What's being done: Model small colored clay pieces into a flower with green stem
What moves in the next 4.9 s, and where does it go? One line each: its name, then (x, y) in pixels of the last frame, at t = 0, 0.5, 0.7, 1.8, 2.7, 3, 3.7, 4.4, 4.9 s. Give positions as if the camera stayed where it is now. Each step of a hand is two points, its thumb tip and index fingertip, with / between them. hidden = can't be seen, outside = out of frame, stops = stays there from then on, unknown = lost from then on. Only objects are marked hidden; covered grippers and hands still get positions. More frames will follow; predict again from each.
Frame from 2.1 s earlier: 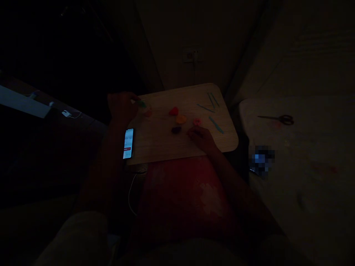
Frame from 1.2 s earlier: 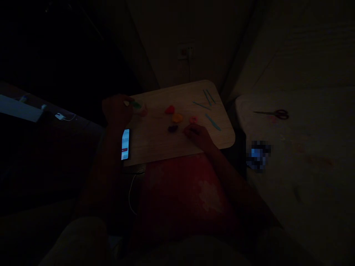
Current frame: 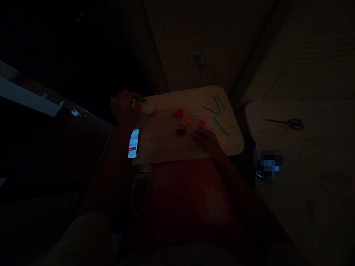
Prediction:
green clay piece: (141, 100) (150, 98) (185, 121) (190, 136) (191, 137) (191, 136) (191, 140) (192, 138) (191, 137)
left hand: (140, 103)/(142, 99) (148, 102)/(143, 100) (182, 126)/(176, 124) (191, 133)/(190, 136) (191, 135)/(189, 136) stops

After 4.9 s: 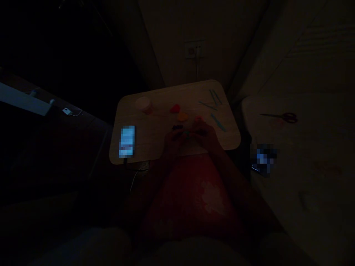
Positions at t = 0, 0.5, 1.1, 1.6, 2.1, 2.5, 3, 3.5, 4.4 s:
right hand: (188, 133)/(191, 133) (187, 134)/(183, 130) (188, 134)/(186, 130) (193, 127)/(184, 128) (187, 136)/(184, 129) (189, 134)/(185, 129) (190, 131)/(185, 127) (187, 136)/(183, 130) (189, 132)/(186, 130)

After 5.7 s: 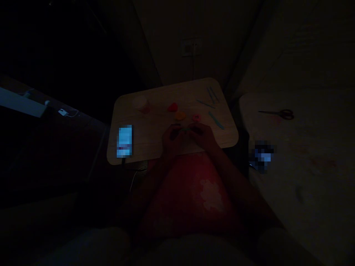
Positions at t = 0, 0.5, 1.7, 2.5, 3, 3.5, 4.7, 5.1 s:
left hand: (185, 131)/(182, 129) (184, 132)/(183, 133) (191, 134)/(190, 140) (136, 139)/(122, 134) (175, 131)/(172, 128) (190, 134)/(188, 135) (187, 136)/(188, 128) (190, 135)/(191, 129)

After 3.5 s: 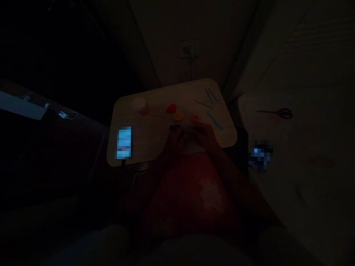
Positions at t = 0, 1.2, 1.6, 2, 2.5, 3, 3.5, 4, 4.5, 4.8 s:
left hand: (190, 134)/(187, 136) (186, 136)/(187, 128) (190, 136)/(190, 129) (187, 134)/(188, 130) (185, 132)/(185, 137) (184, 132)/(186, 134) (187, 133)/(186, 138) (181, 128)/(180, 131) (188, 135)/(184, 133) (189, 134)/(186, 138)
right hand: (187, 131)/(188, 131) (186, 133)/(190, 127) (186, 134)/(188, 126) (184, 137)/(183, 129) (183, 138)/(190, 139) (183, 135)/(190, 138) (186, 135)/(190, 140) (185, 135)/(187, 139) (187, 132)/(191, 136) (185, 133)/(192, 138)

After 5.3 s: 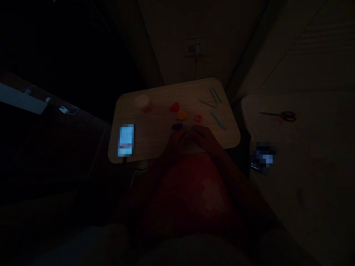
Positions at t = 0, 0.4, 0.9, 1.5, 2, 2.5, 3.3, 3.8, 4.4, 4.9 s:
left hand: (190, 134)/(190, 137) (186, 131)/(188, 135) (192, 134)/(188, 137) (184, 130)/(182, 140) (186, 133)/(186, 137) (194, 136)/(184, 138) (191, 134)/(188, 137) (186, 130)/(185, 133) (189, 133)/(186, 141) (180, 129)/(184, 130)

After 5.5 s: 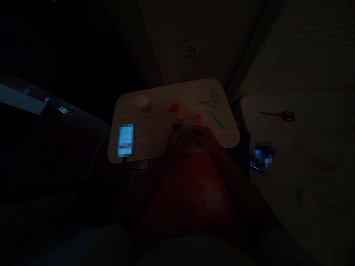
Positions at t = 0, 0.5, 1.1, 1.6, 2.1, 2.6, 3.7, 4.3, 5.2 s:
left hand: (189, 134)/(186, 139) (193, 139)/(184, 145) (187, 132)/(186, 127) (192, 135)/(188, 142) (191, 135)/(188, 145) (192, 140)/(192, 144) (186, 133)/(186, 144) (191, 133)/(184, 141) (188, 132)/(185, 139)

